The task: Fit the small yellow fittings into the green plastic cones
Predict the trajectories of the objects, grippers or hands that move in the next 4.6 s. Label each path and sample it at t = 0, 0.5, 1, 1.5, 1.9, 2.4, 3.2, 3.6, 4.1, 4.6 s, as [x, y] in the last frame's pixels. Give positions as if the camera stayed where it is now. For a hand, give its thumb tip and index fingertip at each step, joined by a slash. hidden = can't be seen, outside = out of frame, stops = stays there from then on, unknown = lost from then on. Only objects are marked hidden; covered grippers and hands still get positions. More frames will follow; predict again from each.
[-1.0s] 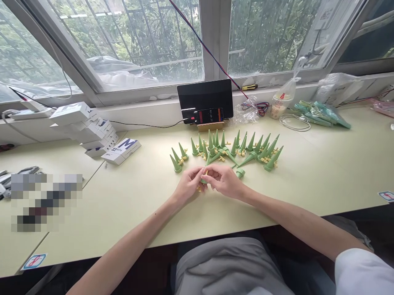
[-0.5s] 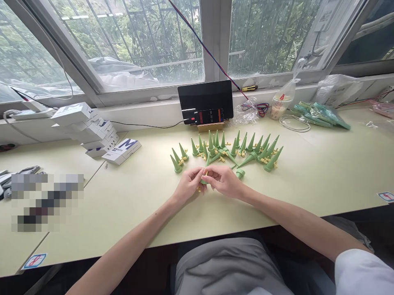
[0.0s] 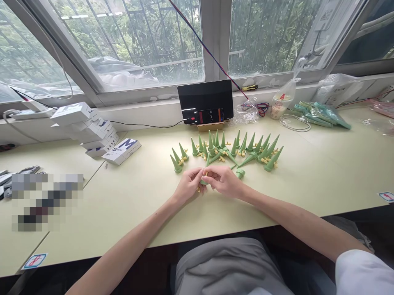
green plastic cone: [203, 181] [203, 181] [203, 179] [203, 171] [205, 167] [205, 182] [208, 184] stops
left hand: [208, 170]/[211, 179] [208, 171]/[210, 180] [208, 169]/[210, 177] [207, 171]/[209, 169] [203, 167]/[202, 164] [200, 166]/[200, 170] [198, 165]/[200, 170] [199, 166]/[200, 171] [201, 168]/[202, 173] [203, 170]/[203, 175]
right hand: [203, 178]/[201, 180] [202, 179]/[202, 182] [202, 177]/[201, 176] [205, 173]/[204, 168] [212, 167]/[210, 166] [213, 180]/[210, 181] [216, 166]/[213, 168] [208, 179]/[205, 181] [200, 189]/[205, 189] [202, 187]/[204, 189]

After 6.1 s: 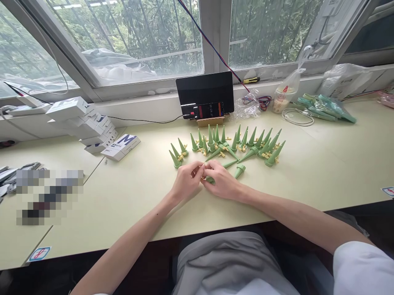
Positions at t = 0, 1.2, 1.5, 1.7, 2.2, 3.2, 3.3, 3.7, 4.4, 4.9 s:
right hand: [203, 179]/[202, 181] [204, 174]/[200, 173] [204, 174]/[200, 173] [204, 172]/[201, 174] [203, 170]/[204, 175] [205, 167]/[205, 173] [205, 167]/[206, 173] [204, 169]/[205, 175] [206, 171]/[208, 180] [204, 178]/[205, 177]

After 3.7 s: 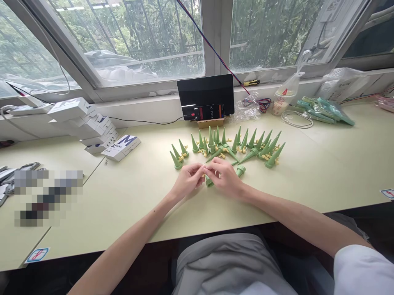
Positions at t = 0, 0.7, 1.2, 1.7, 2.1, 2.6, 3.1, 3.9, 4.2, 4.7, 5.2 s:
small yellow fitting: hidden [204, 175] [203, 176] [204, 172] [205, 170] [205, 169] [206, 169] [213, 157] stops
left hand: [208, 167]/[207, 177] [209, 170]/[205, 180] [207, 167]/[206, 177] [207, 165]/[207, 174] [206, 165]/[207, 170] [206, 165]/[206, 169] [207, 165]/[205, 167] [209, 172]/[207, 169] [209, 175]/[210, 172] [209, 175]/[210, 183] [208, 175]/[211, 181]
right hand: [205, 170]/[205, 177] [206, 173]/[209, 181] [205, 179]/[205, 179] [204, 175]/[205, 177] [205, 172]/[204, 172] [205, 170]/[207, 172] [204, 173]/[201, 170] [214, 161]/[214, 161] [214, 161]/[214, 161] [213, 162]/[212, 162] [212, 164]/[211, 163]

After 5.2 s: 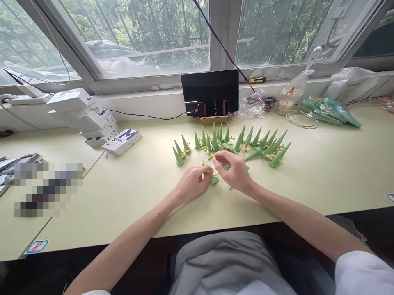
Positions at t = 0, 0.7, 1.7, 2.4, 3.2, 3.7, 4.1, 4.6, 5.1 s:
green plastic cone: [214, 179] [217, 177] [210, 170] [205, 163] [200, 166] [200, 166] [201, 167] [209, 174] [208, 173]
left hand: [210, 173]/[212, 178] [209, 180]/[217, 179] [202, 175]/[209, 170] [206, 167]/[202, 173] [207, 163]/[205, 167] [206, 161]/[204, 166] [207, 162]/[205, 166] [217, 174]/[216, 173] [215, 172]/[215, 173]

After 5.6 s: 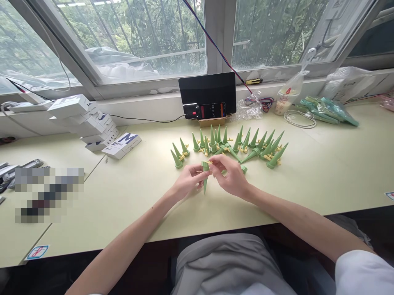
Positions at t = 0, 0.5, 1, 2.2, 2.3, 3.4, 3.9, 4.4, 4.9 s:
green plastic cone: [206, 175] [204, 174] [204, 173] [206, 174] [206, 174] [203, 173] [200, 169] stops
left hand: [213, 174]/[214, 174] [212, 172]/[212, 174] [211, 171]/[213, 172] [215, 174]/[214, 174] [215, 174]/[214, 173] [210, 170]/[209, 172] [206, 167]/[204, 172] stops

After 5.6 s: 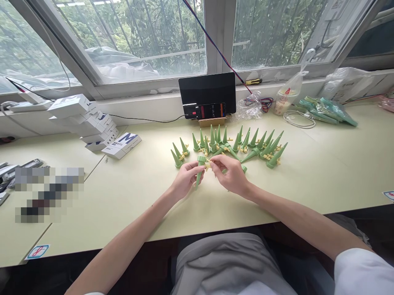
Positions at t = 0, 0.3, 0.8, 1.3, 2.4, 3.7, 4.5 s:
left hand: [207, 167]/[203, 173] [207, 166]/[204, 173] [206, 167]/[204, 172] [206, 166]/[201, 173] [205, 164]/[204, 169] [208, 165]/[205, 158] [209, 167]/[207, 158]

